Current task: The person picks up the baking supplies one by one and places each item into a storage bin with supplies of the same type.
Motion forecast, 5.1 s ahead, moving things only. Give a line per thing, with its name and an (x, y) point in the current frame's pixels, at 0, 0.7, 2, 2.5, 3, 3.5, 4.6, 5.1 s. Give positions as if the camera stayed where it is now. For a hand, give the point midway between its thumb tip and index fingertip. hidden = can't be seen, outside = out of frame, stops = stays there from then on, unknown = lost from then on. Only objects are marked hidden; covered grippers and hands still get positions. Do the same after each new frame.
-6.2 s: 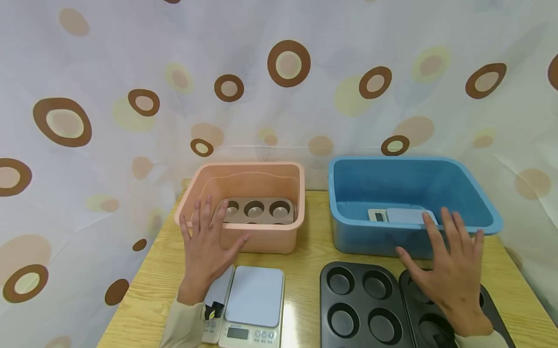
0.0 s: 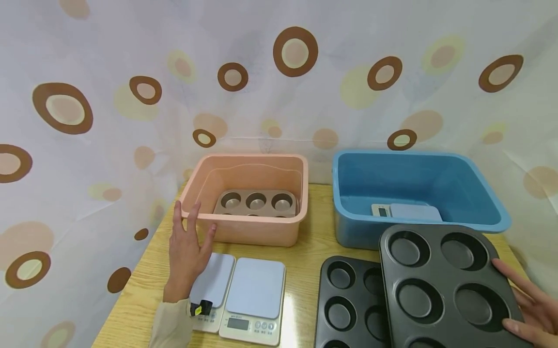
black six-cup muffin pan: (450, 303) (430, 277) (368, 209) (338, 189) (316, 181) (295, 167) (266, 156) (255, 170)
left hand: (216, 213) (207, 211) stops
right hand: (497, 283) (477, 258) (414, 187) (379, 165) (350, 154) (326, 139) (287, 124) (267, 138)

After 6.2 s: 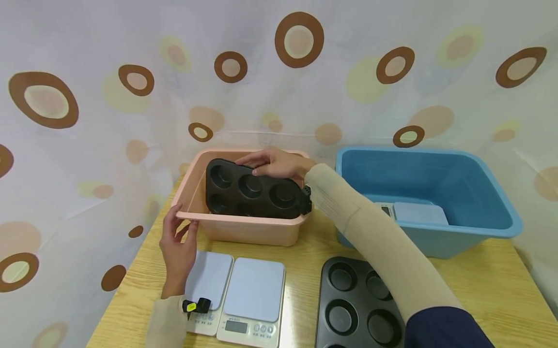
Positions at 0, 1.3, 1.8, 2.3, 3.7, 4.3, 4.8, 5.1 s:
right hand: (252, 168) (268, 152) (281, 151) (307, 165) (364, 227) (384, 246) (395, 256) (402, 261)

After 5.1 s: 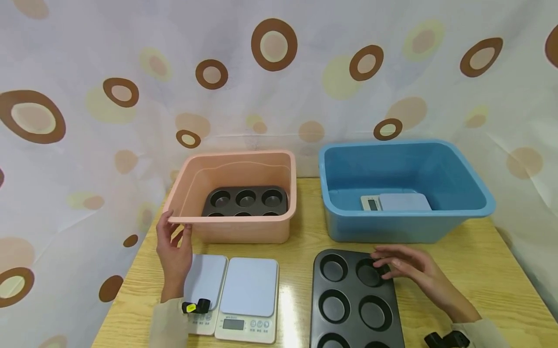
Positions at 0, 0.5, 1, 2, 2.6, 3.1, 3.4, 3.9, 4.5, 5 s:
black six-cup muffin pan: (355, 309) (355, 309) (355, 309) (355, 309) (354, 309) (354, 307) (354, 307) (359, 308) (357, 304) (355, 296)
right hand: (385, 249) (394, 259) (400, 267) (401, 285) (393, 289) (389, 285) (391, 283) (390, 278) (390, 270) (388, 261)

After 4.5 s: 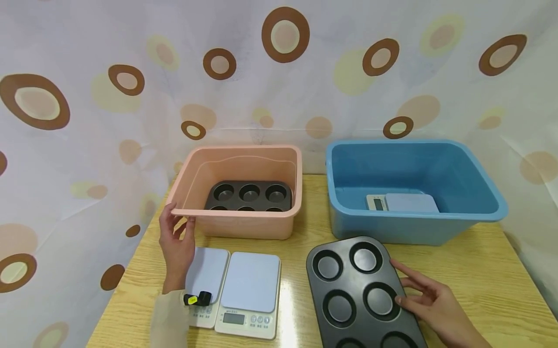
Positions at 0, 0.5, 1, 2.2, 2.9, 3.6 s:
black six-cup muffin pan: (360, 304) (358, 297) (353, 294) (341, 236) (300, 176) (272, 143)
right hand: (394, 272) (393, 263) (388, 259) (376, 200) (333, 142) (296, 105)

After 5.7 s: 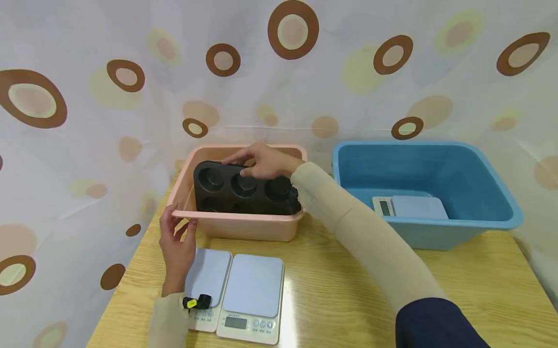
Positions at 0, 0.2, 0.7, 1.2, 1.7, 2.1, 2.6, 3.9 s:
left hand: (197, 210) (196, 210) (197, 209) (197, 209) (198, 210) (196, 211) (186, 215) (191, 259)
right hand: (239, 166) (236, 163) (243, 165) (251, 167) (267, 168) (303, 172) (360, 178) (493, 197)

